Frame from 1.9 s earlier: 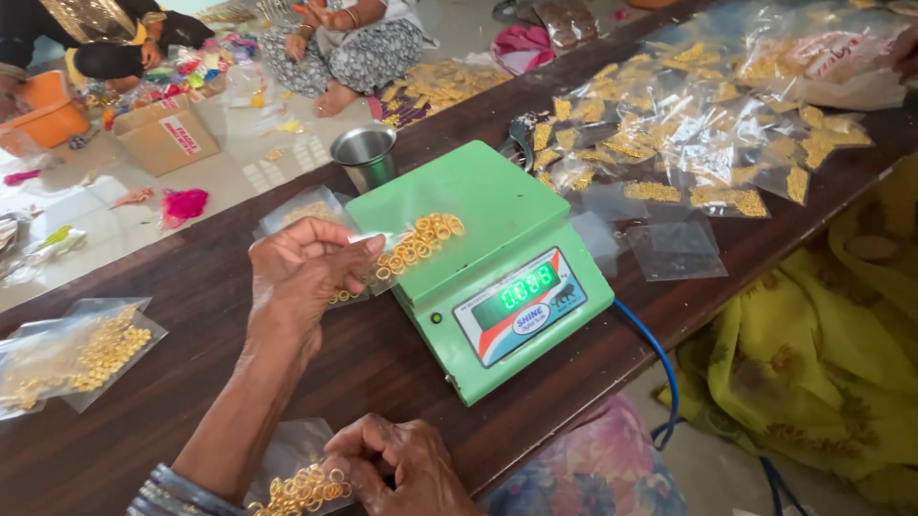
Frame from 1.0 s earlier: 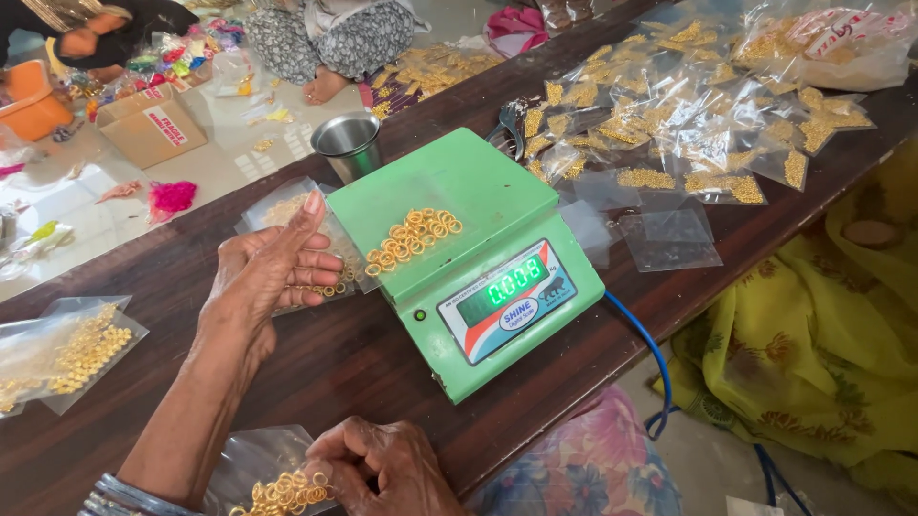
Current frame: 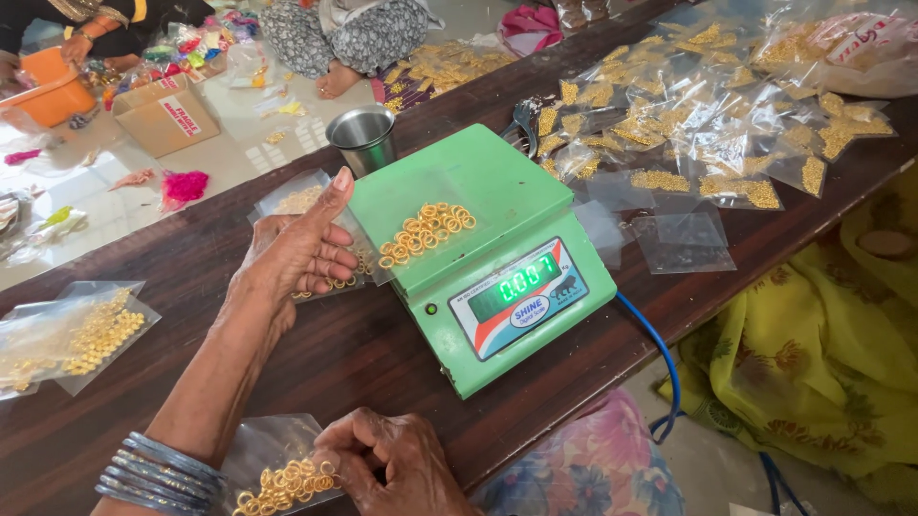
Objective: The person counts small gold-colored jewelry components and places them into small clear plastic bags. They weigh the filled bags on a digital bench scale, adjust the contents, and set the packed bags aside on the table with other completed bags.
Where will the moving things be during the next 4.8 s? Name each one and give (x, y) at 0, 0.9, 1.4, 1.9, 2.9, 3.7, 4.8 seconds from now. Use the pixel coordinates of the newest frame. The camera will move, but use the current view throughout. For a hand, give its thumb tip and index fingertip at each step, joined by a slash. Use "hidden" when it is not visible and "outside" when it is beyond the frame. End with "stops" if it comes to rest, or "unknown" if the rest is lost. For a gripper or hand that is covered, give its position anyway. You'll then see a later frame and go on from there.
clear bag of gold rings: (280, 470) (278, 472) (277, 468) (265, 481) (304, 463) (284, 455) (281, 465)
clear bag of gold rings: (416, 225) (416, 225) (416, 225) (227, 354) (301, 504) (291, 497) (291, 497)
clear bag of gold rings: hidden hidden hidden (316, 263) (316, 263) (332, 258) (394, 216)
left hand: (344, 180)/(341, 245) (356, 183)/(348, 245) (365, 218)/(352, 236) (161, 328)/(163, 356) (241, 459)/(230, 473) (296, 264)/(285, 262) (360, 232)/(349, 241)
right hand: (324, 457)/(331, 447) (321, 458)/(330, 449) (326, 453)/(333, 442) (318, 464)/(324, 460) (337, 447)/(352, 414) (340, 445)/(338, 438) (326, 452)/(337, 441)

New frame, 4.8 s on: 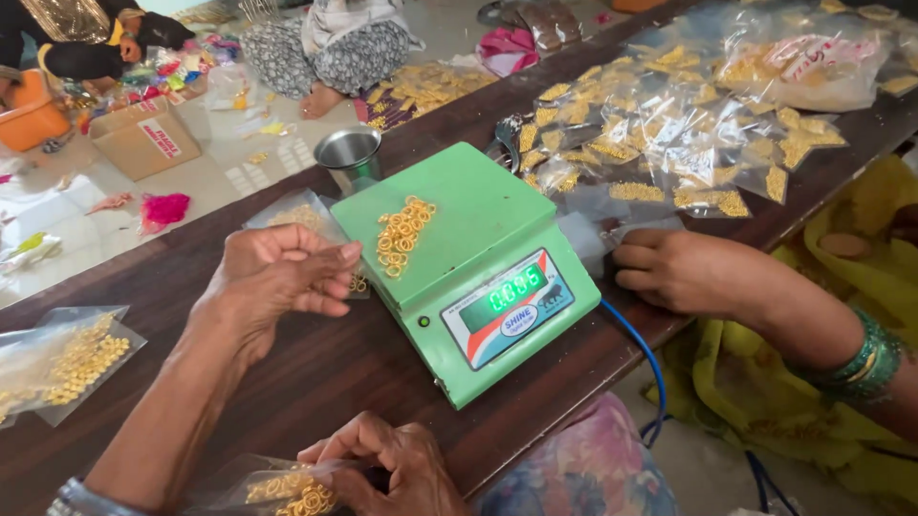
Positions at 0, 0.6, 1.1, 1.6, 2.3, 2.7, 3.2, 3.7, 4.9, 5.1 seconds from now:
clear bag of gold rings: (280, 484) (273, 493) (274, 495) (269, 496) (260, 494) (290, 473) (284, 450) (290, 452) (276, 465) (280, 474)
clear bag of gold rings: (392, 234) (392, 234) (392, 234) (392, 234) (318, 267) (215, 387) (262, 422) (286, 497) stops
clear bag of gold rings: hidden hidden hidden hidden hidden (298, 277) (298, 277) (298, 277) (338, 228) (387, 209)
left hand: (354, 252)/(343, 261) (185, 236)/(243, 302) (224, 234)/(268, 301) (278, 193)/(307, 261) (278, 249)/(268, 252) (199, 348)/(178, 362) (238, 395)/(247, 392) (262, 305)/(255, 325) (289, 240)/(277, 240) (350, 223)/(336, 224)
right hand: (325, 469)/(335, 459) (321, 480)/(323, 467) (314, 481)/(326, 468) (310, 487)/(325, 471) (312, 481)/(319, 477) (334, 454)/(335, 432) (332, 446)/(331, 435) (346, 450)/(341, 441) (331, 455)/(326, 449) (322, 460)/(328, 454)

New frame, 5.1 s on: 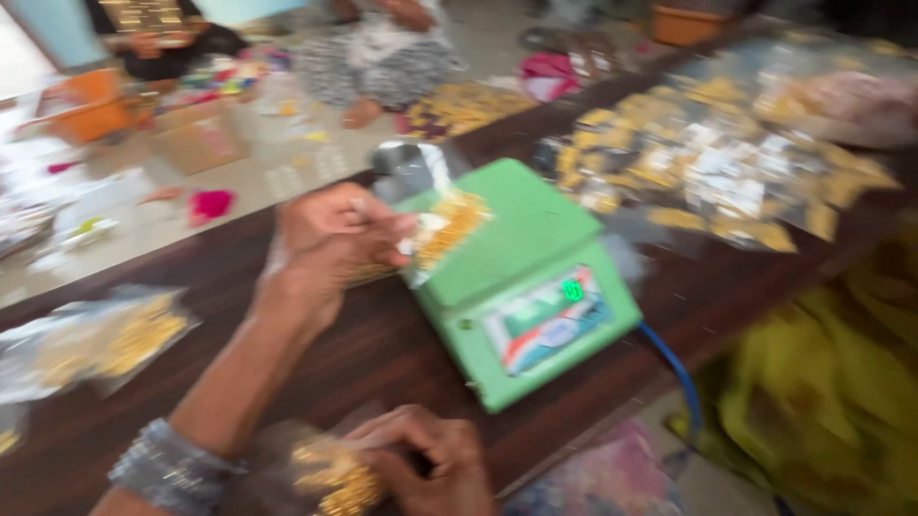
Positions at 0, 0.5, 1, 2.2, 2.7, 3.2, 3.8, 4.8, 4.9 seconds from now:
clear bag of gold rings: (324, 459) (325, 462) (328, 463) (326, 462) (317, 469) (328, 450) (316, 453) (315, 446) (315, 440)
clear bag of gold rings: (440, 215) (437, 234) (437, 234) (437, 234) (382, 262) (313, 336) (300, 414) (345, 468) (345, 468)
left hand: (406, 226)/(392, 226) (407, 244)/(378, 272) (283, 227)/(290, 296) (343, 209)/(354, 274) (339, 248)/(327, 253) (274, 322)/(268, 328) (279, 365)/(289, 370) (352, 254)/(317, 244) (368, 255)/(331, 241)
right hand: (363, 450)/(369, 445) (357, 464)/(368, 453) (361, 466)/(367, 458) (360, 462)/(376, 456) (362, 464)/(364, 457) (373, 445)/(380, 403) (370, 455)/(364, 444) (369, 445)/(366, 436) (374, 445)/(371, 434)

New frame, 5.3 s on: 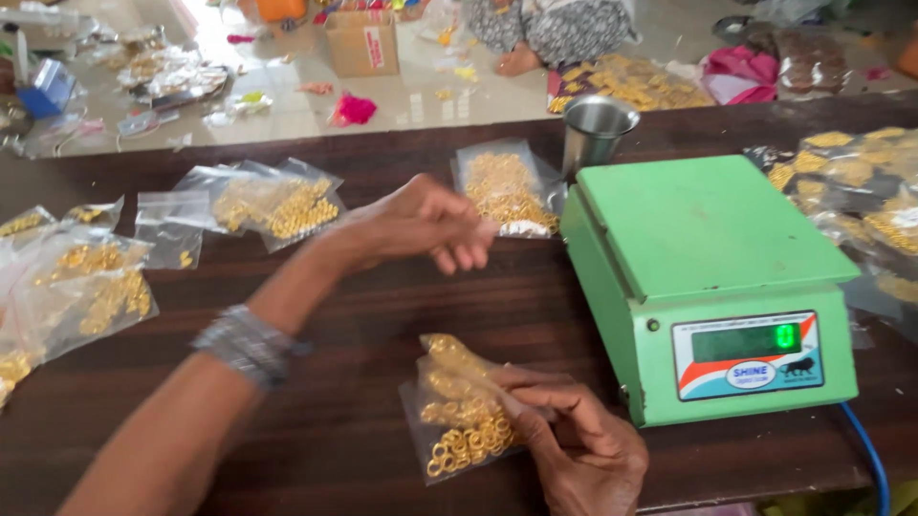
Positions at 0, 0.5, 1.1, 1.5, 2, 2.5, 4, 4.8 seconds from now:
clear bag of gold rings: (459, 367) (442, 385) (365, 267) (299, 237) (308, 230) (324, 242) (406, 315) (418, 332)
clear bag of gold rings: (469, 444) (469, 444) (469, 426) (464, 319) (486, 218) (478, 232) (473, 241) (473, 241)
left hand: (488, 229)/(481, 255) (391, 348)/(426, 356) (313, 256)/(330, 266) (236, 234)/(272, 233) (271, 249)/(287, 240) (306, 267)/(313, 248) (360, 335)/(388, 334) (372, 342)/(393, 349)
right hand: (509, 405)/(511, 397) (505, 409)/(506, 401) (514, 390)/(514, 381) (506, 283)/(513, 260) (513, 190)/(515, 181) (515, 193)/(523, 174) (487, 274)/(468, 278) (471, 326)/(472, 300)

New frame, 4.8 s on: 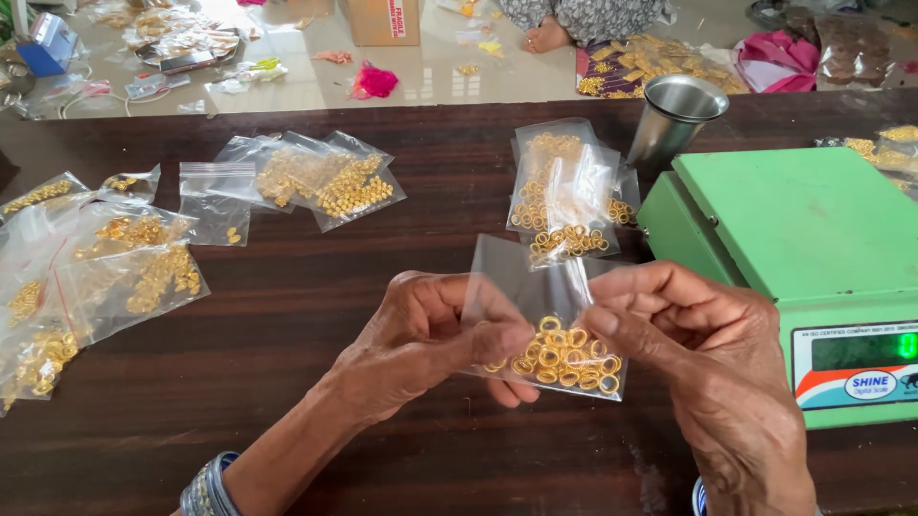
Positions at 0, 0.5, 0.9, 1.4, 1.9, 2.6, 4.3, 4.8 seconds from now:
clear bag of gold rings: (548, 324) (545, 328) (533, 334) (533, 328) (533, 317) (516, 341) (536, 401) (536, 401)
left hand: (516, 335)/(523, 342) (493, 283)/(532, 324) (505, 314)/(520, 324) (494, 293)/(502, 328) (476, 283)/(497, 310) (480, 323)/(480, 322) outside unknown
right hand: (602, 320)/(599, 291) (589, 321)/(593, 300) (588, 322)/(587, 290) (615, 295)/(609, 269) (604, 299)/(592, 276) (702, 277)/(689, 253) (398, 508)/(397, 500) outside/(400, 504)

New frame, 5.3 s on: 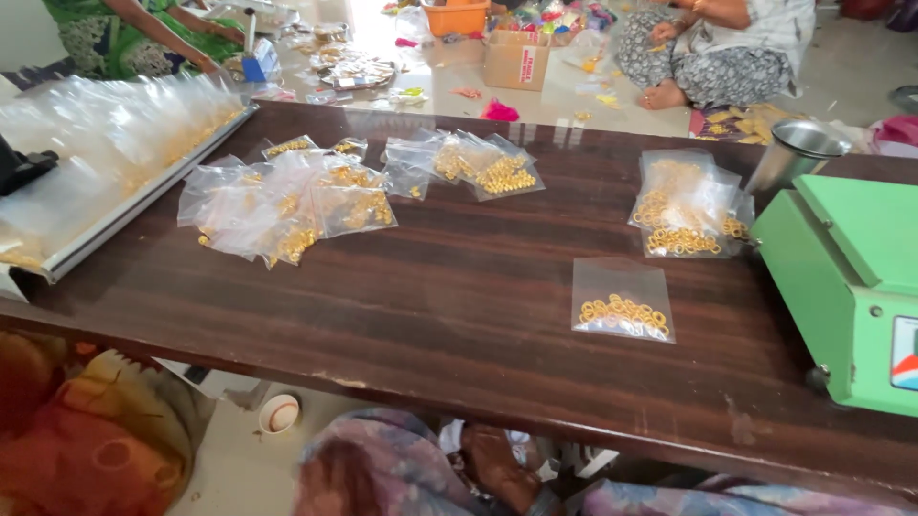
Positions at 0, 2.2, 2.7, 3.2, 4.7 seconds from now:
right hand: (473, 448)/(473, 427) (799, 427)/(793, 428) (698, 337)/(706, 310) (697, 346)/(706, 311) (690, 325)/(684, 321)

